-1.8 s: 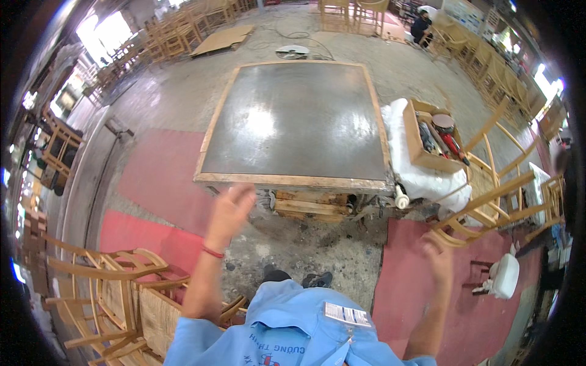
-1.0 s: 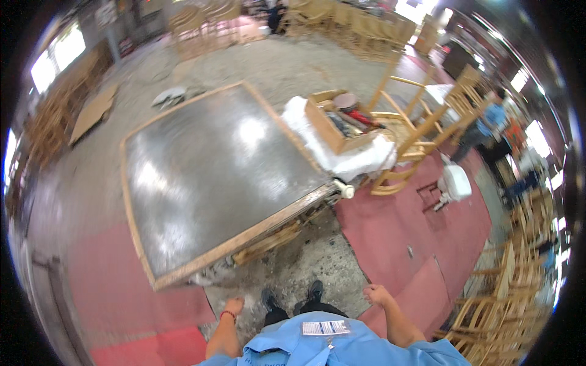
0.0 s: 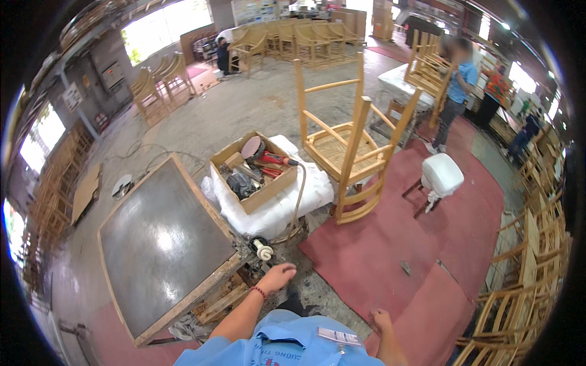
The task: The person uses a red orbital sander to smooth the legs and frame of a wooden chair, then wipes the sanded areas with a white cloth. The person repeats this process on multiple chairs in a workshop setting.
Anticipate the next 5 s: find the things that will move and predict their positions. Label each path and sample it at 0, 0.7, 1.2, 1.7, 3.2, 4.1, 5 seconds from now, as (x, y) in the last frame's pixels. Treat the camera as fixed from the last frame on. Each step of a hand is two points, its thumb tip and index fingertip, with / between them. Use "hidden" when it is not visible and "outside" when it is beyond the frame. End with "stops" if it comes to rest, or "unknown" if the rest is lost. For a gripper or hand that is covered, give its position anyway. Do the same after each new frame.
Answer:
red orbital sander: (267, 156) (263, 160) (284, 109) (410, 123) (382, 82) (433, 82) (408, 56)
wooden chair with woven seat: (346, 154) (346, 154) (346, 154) (346, 154) (346, 154) (354, 142) (356, 132)
left hand: (293, 272)/(294, 269) (279, 161)/(280, 161) (299, 139)/(300, 139) (410, 158)/(401, 154) (377, 124)/(366, 111) (363, 105)/(357, 111) (366, 108)/(359, 116)
right hand: (370, 313)/(368, 314) (395, 262)/(392, 264) (365, 163)/(354, 158) (412, 129)/(405, 122) (391, 91)/(389, 88) (436, 86)/(434, 85) (409, 57)/(408, 56)

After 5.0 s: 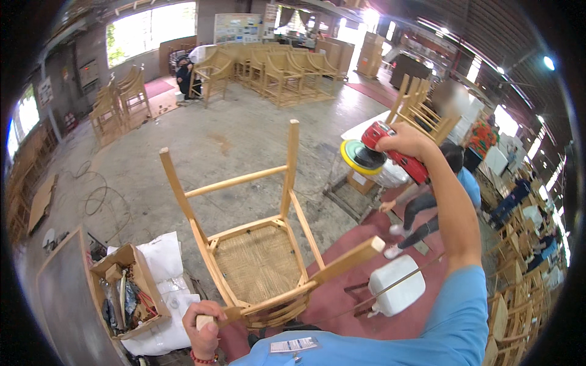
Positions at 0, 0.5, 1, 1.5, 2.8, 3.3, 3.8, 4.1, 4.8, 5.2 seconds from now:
red orbital sander: (380, 146) (309, 108) (314, 104) (276, 90) (245, 106) (412, 170) (301, 267) (186, 301) (135, 278) (138, 281)
left hand: (212, 324)/(213, 314) (209, 332)/(210, 323) (207, 338)/(206, 330) (219, 339)/(217, 325) (244, 330)/(240, 311) (226, 316)/(223, 307) (238, 350)/(229, 336) outside/(222, 348) (154, 300)/(154, 300) (156, 298)/(157, 297)
right hand: (380, 148)/(380, 141) (307, 108)/(315, 106) (310, 106)/(318, 103) (268, 92)/(272, 87) (240, 108)/(247, 100) (412, 164)/(409, 158) (317, 285)/(306, 261) (183, 323)/(180, 300) (276, 340)/(280, 342) (310, 354)/(313, 355)

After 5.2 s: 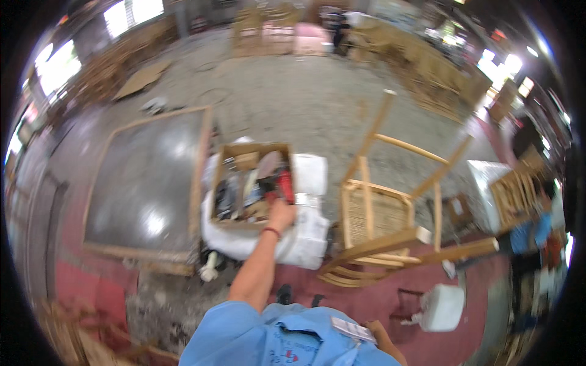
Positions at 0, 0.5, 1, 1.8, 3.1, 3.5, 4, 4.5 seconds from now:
small bottle with white cloth wrap: (210, 268) (211, 262) (192, 257) (430, 288) (443, 204) (453, 220) (518, 238) (505, 229)
left hand: (293, 203)/(291, 203) (213, 266)/(202, 259) (199, 265)/(189, 262) (413, 288)/(413, 266) (408, 242)/(402, 229) (405, 244)/(401, 229) (394, 235)/(393, 230) (390, 230)/(386, 221)
right hand: (362, 323)/(362, 326) (351, 295)/(352, 299) (361, 306)/(359, 304) (427, 295)/(438, 276) (425, 224)/(432, 208) (434, 238)/(443, 220) (504, 237)/(506, 232) (498, 232)/(502, 224)

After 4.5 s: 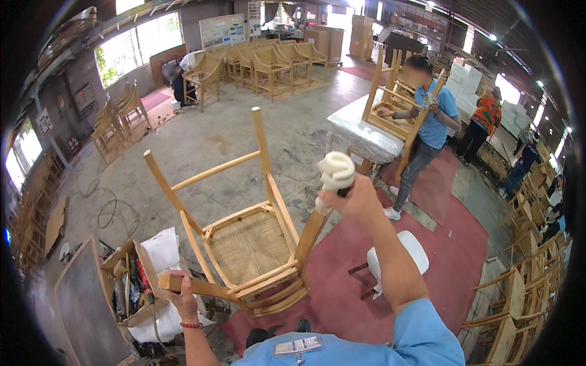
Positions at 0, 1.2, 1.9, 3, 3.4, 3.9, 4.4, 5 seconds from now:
small bottle with white cloth wrap: (335, 176) (332, 131) (266, 87) (153, 123) (145, 125) (150, 129) (142, 120) (143, 224)
left hand: (186, 277)/(177, 272) (194, 288)/(194, 284) (157, 293)/(191, 287) (186, 287)/(202, 288) (174, 282)/(207, 285) (173, 279)/(202, 282) (190, 287)/(203, 280) (152, 281)/(162, 278)
right hand: (324, 189)/(328, 174) (312, 142)/(317, 131) (258, 98)/(266, 96) (155, 136)/(162, 133) (146, 140)/(151, 136) (149, 144)/(153, 135) (143, 135)/(150, 129) (143, 223)/(133, 216)

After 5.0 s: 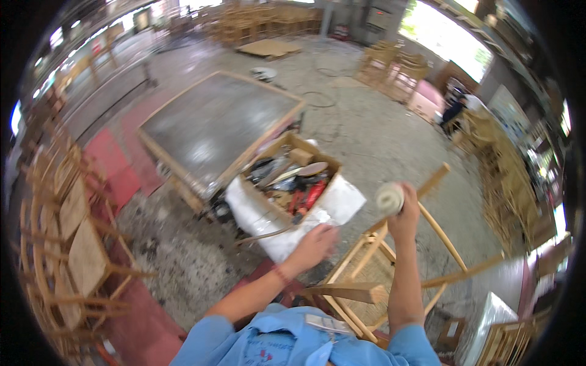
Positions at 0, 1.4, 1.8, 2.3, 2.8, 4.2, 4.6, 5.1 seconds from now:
wooden chair with woven seat: (380, 279) (380, 279) (380, 279) (380, 279) (380, 279) (381, 335) outside outside
small bottle with white cloth wrap: (391, 199) (217, 215) stops
left hand: (334, 232)/(338, 238) (223, 220)/(213, 215) (217, 215)/(201, 204) (319, 225)/(316, 205) (339, 255)/(335, 245) (463, 260)/(463, 254) (503, 309)/(502, 304) unknown
right hand: (391, 199)/(395, 185) (361, 336)/(362, 332) outside (403, 364)/(415, 359) (390, 362)/(399, 362) outside unknown

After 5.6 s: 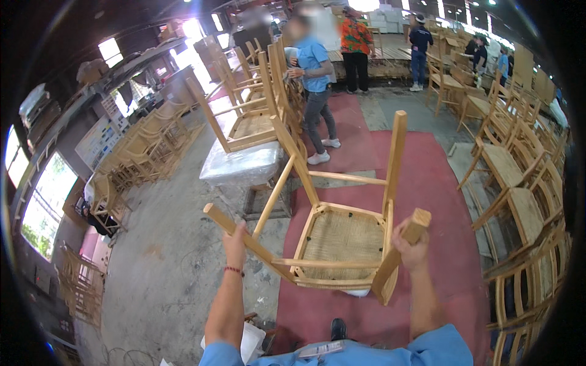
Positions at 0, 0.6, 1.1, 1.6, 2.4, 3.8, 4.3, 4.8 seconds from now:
left hand: (245, 226)/(244, 226) outside outside outside unknown
right hand: (393, 242)/(400, 235) (364, 327)/(369, 321) (280, 345)/(281, 340) outside unknown

